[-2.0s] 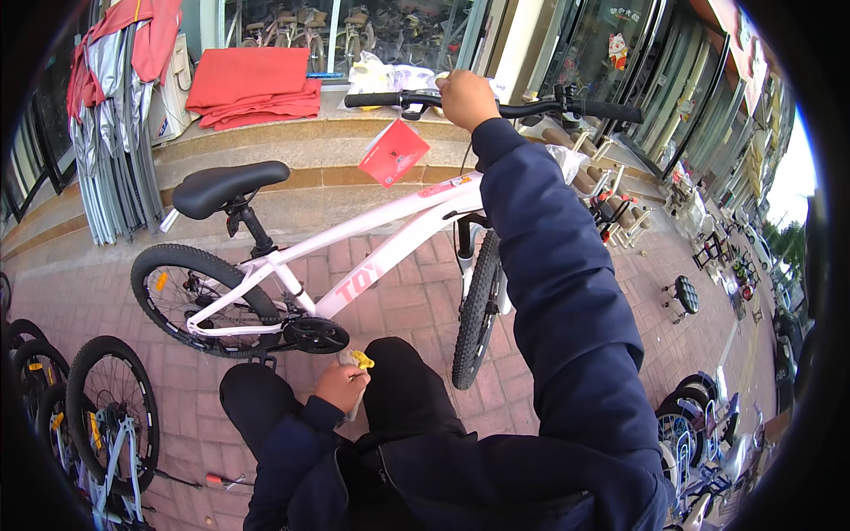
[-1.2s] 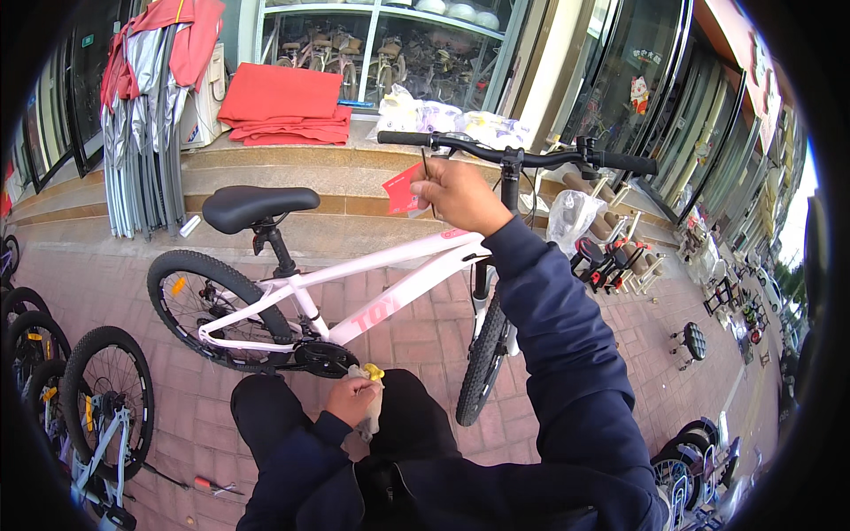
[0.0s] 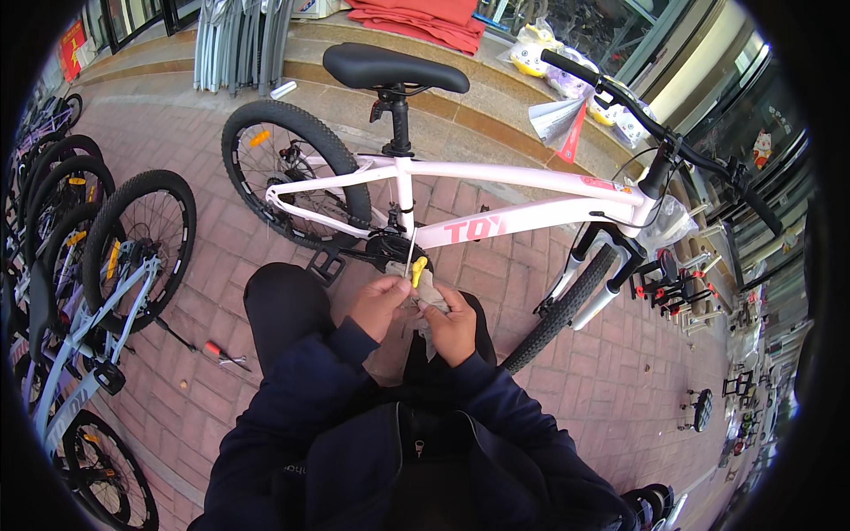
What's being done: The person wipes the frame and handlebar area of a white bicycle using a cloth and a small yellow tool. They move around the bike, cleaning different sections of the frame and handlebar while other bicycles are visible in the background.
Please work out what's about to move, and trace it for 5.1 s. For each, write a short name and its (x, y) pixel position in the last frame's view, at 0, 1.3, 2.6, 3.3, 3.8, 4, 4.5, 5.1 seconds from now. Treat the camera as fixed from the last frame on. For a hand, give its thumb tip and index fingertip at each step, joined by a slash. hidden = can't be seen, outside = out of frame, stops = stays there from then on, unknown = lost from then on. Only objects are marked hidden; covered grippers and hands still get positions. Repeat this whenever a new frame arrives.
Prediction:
yellow T-handle tool: (418, 271) (415, 236) (460, 216) (451, 229) (450, 211) (455, 206) (456, 207) (460, 211)
gray cloth: (394, 339) (403, 259) (374, 242) stops
silver L-shaped hex key: (410, 255) (423, 213) (390, 212) stops
left hand: (403, 278)/(413, 287) (409, 231)/(402, 247) (380, 223)/(366, 233) stops
right hand: (422, 303)/(431, 282) (418, 224)/(415, 226) (450, 216)/(457, 220) (448, 214)/(445, 220) (444, 211)/(445, 222) (451, 204)/(454, 218) (454, 202)/(455, 213) (458, 210)/(460, 211)

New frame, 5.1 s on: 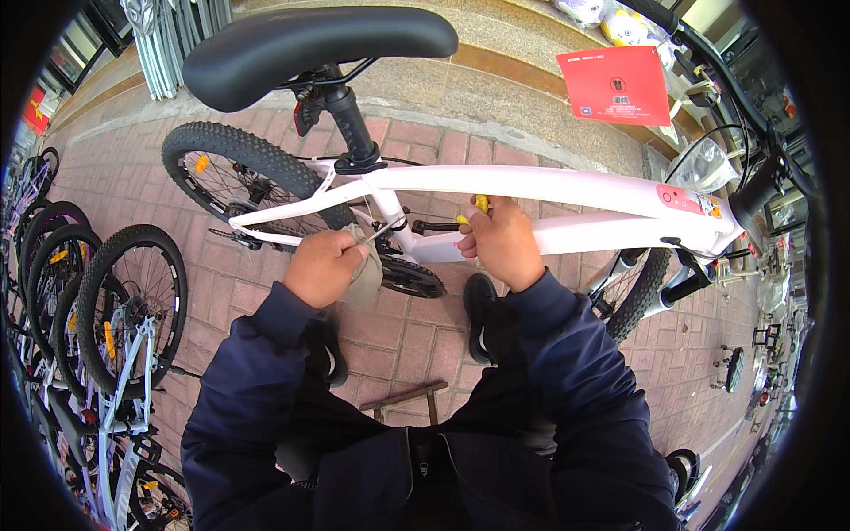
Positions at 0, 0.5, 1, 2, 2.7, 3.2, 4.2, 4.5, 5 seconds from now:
yellow T-handle tool: (473, 210) (471, 216) (467, 216) (453, 230) (460, 230) (463, 223) (472, 221) stops
right hand: (470, 212)/(472, 207) (470, 211)/(470, 208) (460, 219)/(460, 206) (446, 240)/(459, 242) (459, 243)/(466, 249) (460, 239)/(466, 240) (463, 232)/(468, 218) (467, 231)/(469, 220) (469, 222)/(462, 219)

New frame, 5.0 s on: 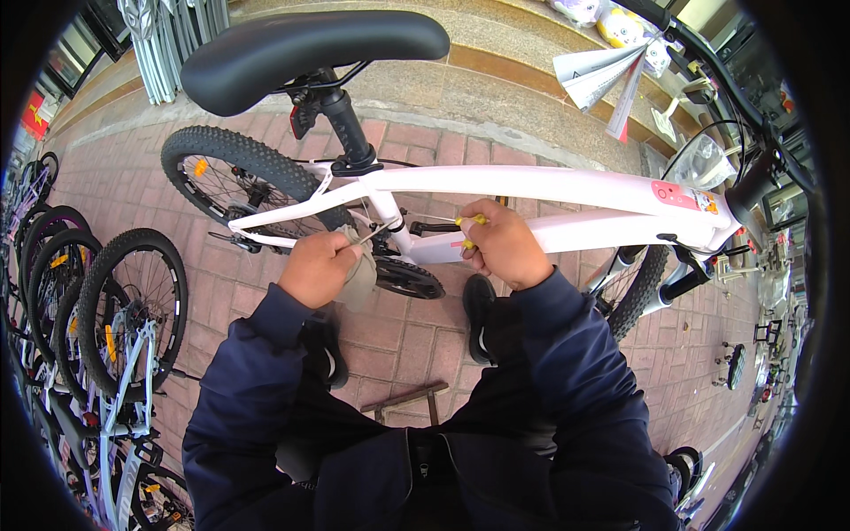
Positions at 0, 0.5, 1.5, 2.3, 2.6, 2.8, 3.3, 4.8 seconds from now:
yellow T-handle tool: (470, 223) (471, 220) (470, 218) (471, 221) (471, 223) (471, 220) (464, 225) (423, 276)
gray cloth: (359, 279) (359, 278) (357, 278) (357, 278) (357, 277) (357, 278) (359, 278) (371, 311)
silver L-shaped hex key: (372, 234) (372, 233) (370, 233) (372, 233) (371, 233) (372, 233) (372, 235) (394, 280)
left hand: (359, 249)/(345, 260) (359, 249)/(345, 261) (357, 249)/(343, 261) (357, 249)/(343, 260) (357, 249)/(343, 260) (357, 249)/(343, 260) (358, 250)/(344, 261) (370, 283)/(353, 291)
right hand: (466, 223)/(459, 220) (460, 230)/(461, 238) (460, 231)/(469, 237) (457, 231)/(468, 241) (457, 234)/(469, 233) (457, 229)/(463, 229) (460, 213)/(462, 204) (405, 295)/(416, 279)

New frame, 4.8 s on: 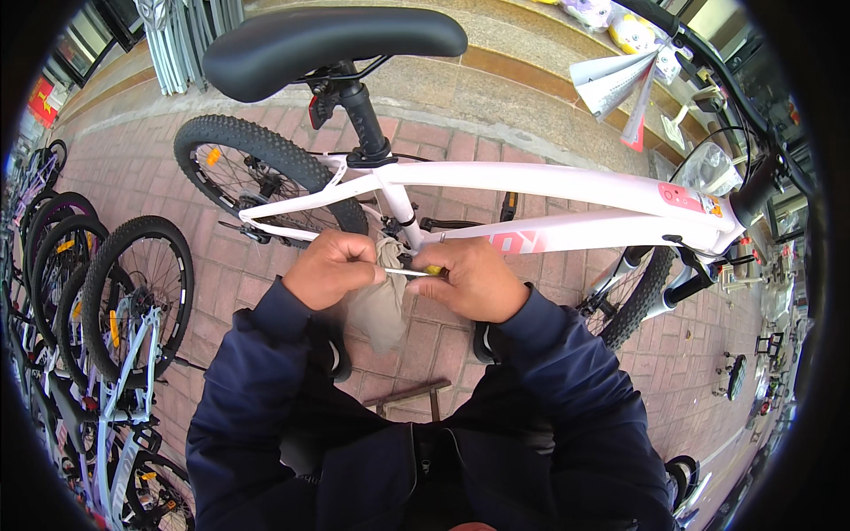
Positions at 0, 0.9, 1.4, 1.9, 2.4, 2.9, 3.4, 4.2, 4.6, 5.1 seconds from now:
yellow T-handle tool: (433, 269) (440, 262) (458, 225) (399, 188) (452, 198) (482, 208) (480, 199) (478, 205) (472, 220) (477, 223)
gray cloth: (380, 303) (350, 248) (363, 227) (373, 219) (352, 216) (350, 235) (358, 232) (351, 213) stops
silver L-shaped hex key: (404, 272) (343, 245) (357, 214) (364, 203) (348, 216) (341, 240) (344, 237) (334, 222) (333, 219) (333, 214)
left hand: (380, 275)/(362, 282) (341, 215)/(349, 190) (354, 159)/(364, 165) (359, 142)/(377, 159) (353, 164)/(360, 179) (353, 197)/(352, 203) (360, 204)/(363, 207) (342, 187)/(346, 184) stops
right hand: (414, 287)/(426, 272) (419, 260)/(424, 255) (443, 216)/(436, 182) (378, 186)/(384, 177) (430, 196)/(433, 191) (467, 208)/(470, 201) (473, 197)/(473, 193) (475, 189)/(468, 184) (471, 206)/(473, 208) (471, 221)/(474, 204)

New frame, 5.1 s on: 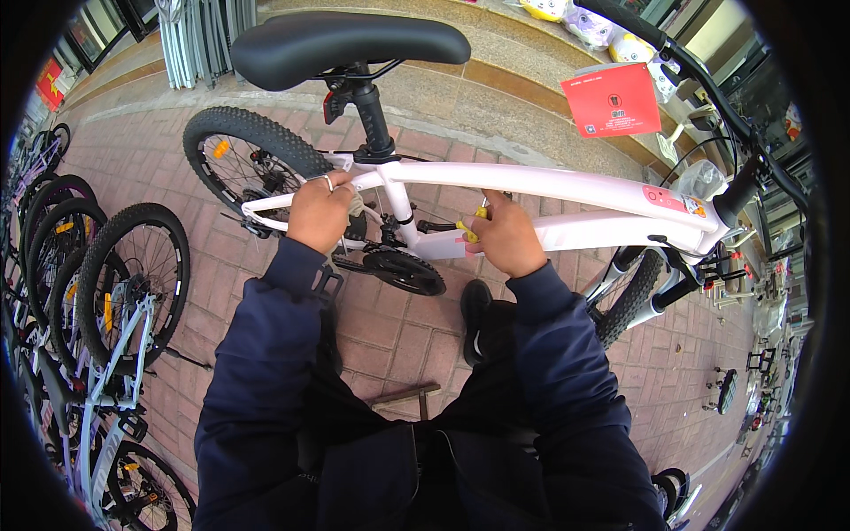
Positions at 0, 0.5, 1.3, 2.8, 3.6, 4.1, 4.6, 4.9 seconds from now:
yellow T-handle tool: (471, 226) (471, 217) (456, 253) (456, 235) (457, 245) (462, 235) stops
gray cloth: (355, 210) (354, 209) (359, 216) (370, 230) (437, 278) (437, 272) stops
silver L-shaped hex key: (335, 210) (334, 209) (336, 211) (350, 213) (439, 264) (439, 260) (436, 256) (433, 253)
left hand: (346, 185)/(348, 181) (346, 187)/(347, 180) (352, 195)/(353, 201) (365, 210)/(364, 215) (440, 229)/(447, 239) (434, 217)/(439, 227) (430, 217)/(438, 225) (427, 214)/(436, 223)
right hand: (466, 223)/(470, 207) (460, 225)/(472, 199) (458, 227)/(455, 227) (461, 208)/(458, 210) (459, 231)/(457, 226) (460, 249)/(460, 213) (455, 249)/(465, 218) (453, 240)/(459, 229)

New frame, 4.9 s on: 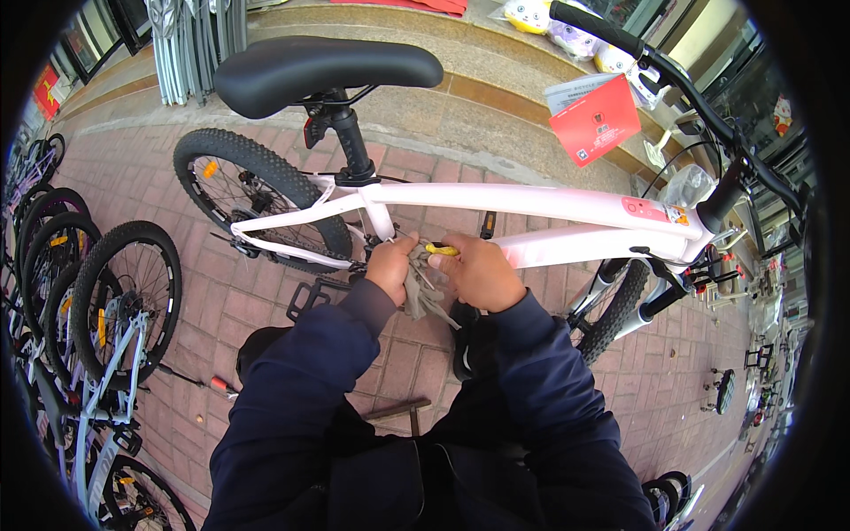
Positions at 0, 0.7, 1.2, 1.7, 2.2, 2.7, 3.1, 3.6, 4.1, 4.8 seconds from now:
yellow T-handle tool: (442, 250) (437, 266) (436, 257) (439, 251) (445, 247) (435, 255) (431, 255) (427, 254) (423, 259) (420, 252)
gray cloth: (421, 285) (421, 283) (419, 282) (385, 269) (360, 271) (376, 279) (373, 272) (370, 269) (372, 266) (386, 295)
silver L-shaped hex key: (418, 271) (412, 270) (409, 270) (378, 284) (354, 290) (367, 294) (365, 290) (363, 286) (364, 288) (378, 296)
left hand: (411, 232)/(420, 241) (413, 232)/(422, 242) (411, 234)/(421, 239) (380, 242)/(386, 255) (355, 251)/(361, 259) (374, 259)/(379, 260) (365, 255)/(370, 255) (362, 252)/(363, 246) (365, 253)/(367, 243) (381, 246)/(397, 257)
right hand: (436, 259)/(442, 247) (437, 243)/(430, 244) (436, 275)/(427, 245) (433, 269)/(427, 243) (440, 255)/(433, 243) (424, 266)/(417, 257) (420, 264)/(416, 258) (417, 264)/(412, 258) (415, 268)/(408, 261) (412, 260)/(407, 245)

